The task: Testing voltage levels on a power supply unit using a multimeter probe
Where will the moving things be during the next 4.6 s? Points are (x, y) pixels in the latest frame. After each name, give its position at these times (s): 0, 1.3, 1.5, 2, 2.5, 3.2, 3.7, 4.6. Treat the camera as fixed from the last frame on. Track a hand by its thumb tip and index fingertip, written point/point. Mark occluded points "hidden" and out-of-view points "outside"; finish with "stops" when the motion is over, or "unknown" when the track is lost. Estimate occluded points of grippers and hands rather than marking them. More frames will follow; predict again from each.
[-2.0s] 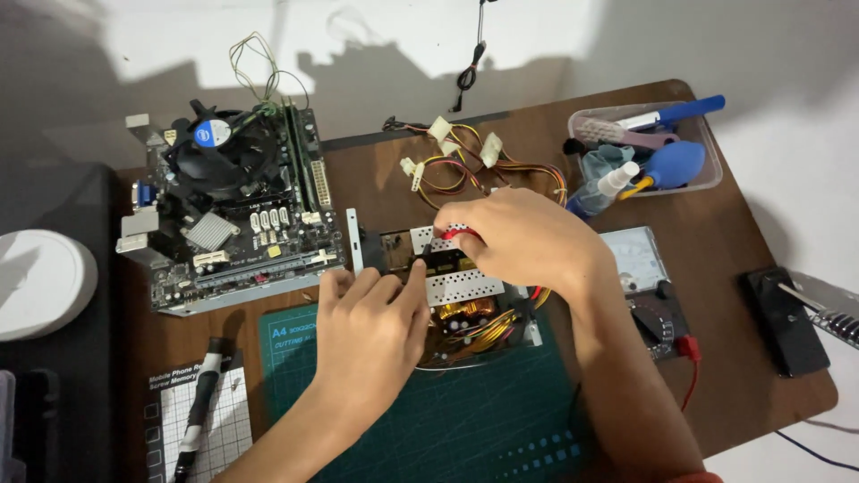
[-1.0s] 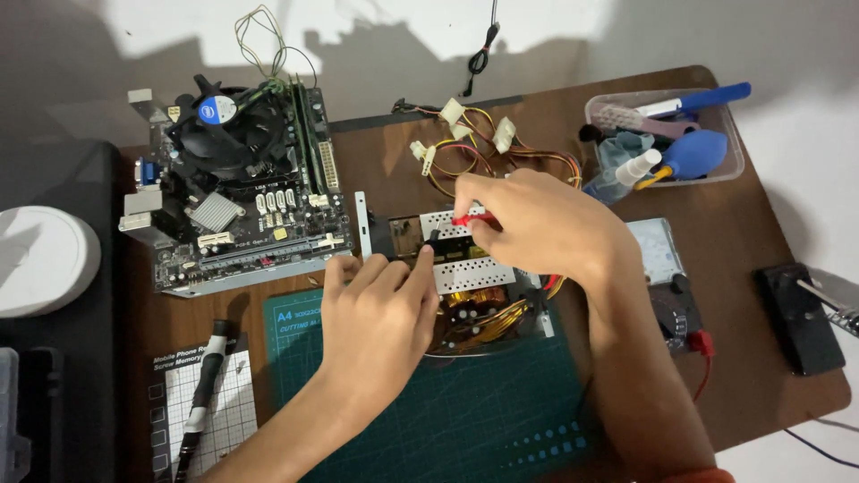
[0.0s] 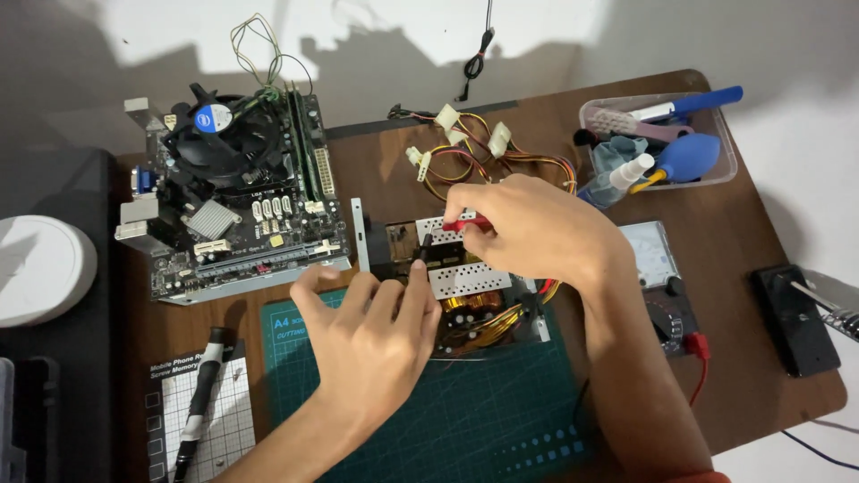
red multimeter probe: (467, 224) (457, 238) (456, 237) (452, 236) (466, 228) (475, 242) (464, 243) (439, 252)
black multimeter probe: (424, 248) (400, 270) (400, 268) (400, 268) (406, 268) stops
left hand: (431, 287)/(422, 273) (399, 291)/(399, 294) (398, 286)/(396, 306) (401, 288)/(400, 296) (409, 294)/(409, 281) (410, 288)/(414, 284) (400, 275)/(401, 311) (402, 271)/(395, 323)
right hand: (472, 230)/(456, 231) (452, 242)/(489, 259) (453, 240)/(457, 260) (456, 240)/(424, 247) (457, 232)/(490, 259) (472, 245)/(492, 249) (464, 245)/(491, 243) (461, 253)/(479, 253)

